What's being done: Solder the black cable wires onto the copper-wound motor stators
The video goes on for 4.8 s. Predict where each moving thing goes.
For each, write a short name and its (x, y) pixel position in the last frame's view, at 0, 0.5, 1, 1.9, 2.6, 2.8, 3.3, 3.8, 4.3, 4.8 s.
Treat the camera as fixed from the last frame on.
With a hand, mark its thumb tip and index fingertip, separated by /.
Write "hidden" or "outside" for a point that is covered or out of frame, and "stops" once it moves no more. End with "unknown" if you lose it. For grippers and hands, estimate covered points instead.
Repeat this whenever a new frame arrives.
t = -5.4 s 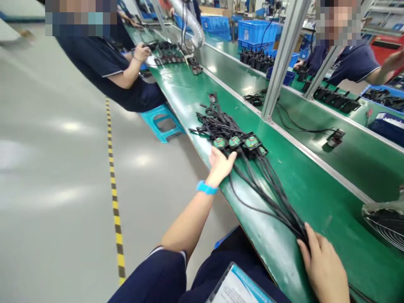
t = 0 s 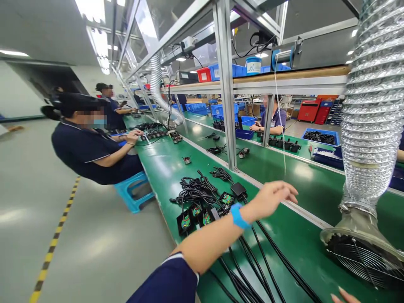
thin silver solder wire: (283, 151) (262, 218) (303, 236) (288, 223) stops
left hand: (292, 190)/(298, 197) (278, 232)/(283, 238) outside outside outside outside outside outside outside outside

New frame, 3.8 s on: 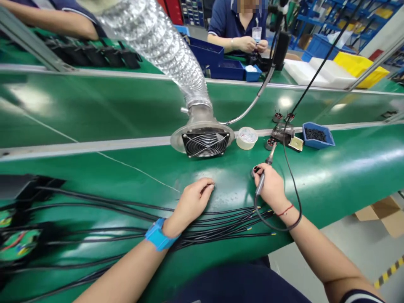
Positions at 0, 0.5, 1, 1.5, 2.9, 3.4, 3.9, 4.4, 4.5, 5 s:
thin silver solder wire: (120, 162) (120, 162) (120, 162) (120, 162) (120, 162) (120, 162) (120, 162) (120, 162) (120, 162) (83, 134)
gray soldering iron: (264, 173) (246, 178) (238, 183) (238, 182) (239, 185) (241, 182) (280, 177) (276, 181) (276, 181) (288, 184)
copper-wound motor stator: (256, 172) (224, 186) (222, 189) (220, 189) (223, 188) (226, 184) stops
left hand: (212, 186)/(215, 186) (223, 195)/(226, 191) (218, 193)/(220, 194) (214, 193)/(207, 202) (211, 193)/(210, 198) (219, 199)/(217, 199) (206, 201)/(204, 200) (207, 200)/(203, 197) (209, 204)/(206, 204) (149, 132)/(152, 130)
right hand: (257, 174)/(256, 168) (242, 184)/(239, 172) (234, 190)/(230, 179) (231, 185)/(233, 173) (228, 192)/(235, 172) (228, 191)/(231, 172) (257, 175)/(266, 164) (246, 182)/(254, 167) (246, 183)/(255, 167) (263, 180)/(271, 169)

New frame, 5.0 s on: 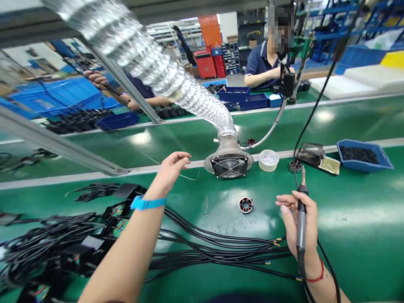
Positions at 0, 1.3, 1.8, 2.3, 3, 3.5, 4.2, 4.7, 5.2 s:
thin silver solder wire: (158, 162) (140, 161) (140, 161) (140, 161) (140, 161) (140, 161) (140, 161) (140, 161) (153, 167)
gray soldering iron: (302, 215) hidden (301, 186) (284, 205) hidden hidden (388, 226) (375, 226) (326, 209)
copper-wound motor stator: hidden (227, 144) (217, 145) (219, 148) (207, 147) (195, 146) (297, 199) (299, 184) (299, 184)
copper-wound motor stator: hidden hidden hidden hidden hidden (191, 151) (286, 197) (286, 182) (286, 182)
left hand: (191, 159)/(194, 157) (227, 148)/(225, 144) (219, 147)/(216, 143) (221, 150)/(219, 148) unknown

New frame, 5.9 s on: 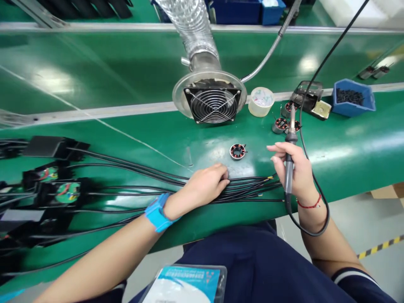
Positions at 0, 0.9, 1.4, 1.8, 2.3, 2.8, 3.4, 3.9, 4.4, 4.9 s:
gray soldering iron: (290, 156) (292, 166) (291, 162) (282, 164) (282, 166) (271, 171) (257, 157) (267, 174) (267, 177) (264, 175)
black cable with colored wire tips: hidden (239, 169) (238, 172) (245, 182) (245, 188) (234, 184) (214, 170) stops
left hand: (225, 182)/(223, 184) (219, 177)/(215, 181) (222, 179)/(218, 184) (229, 169)/(234, 175) (256, 171)/(251, 191) (248, 173)/(241, 176) (226, 155)/(222, 159) (224, 154)/(222, 158) stops
right hand: (274, 160)/(273, 146) (266, 165)/(279, 144) (265, 165)/(275, 144) (260, 167)/(264, 150) (255, 171)/(265, 150) (247, 171)/(259, 155) (246, 155)/(248, 139) (255, 173)/(252, 164) stops

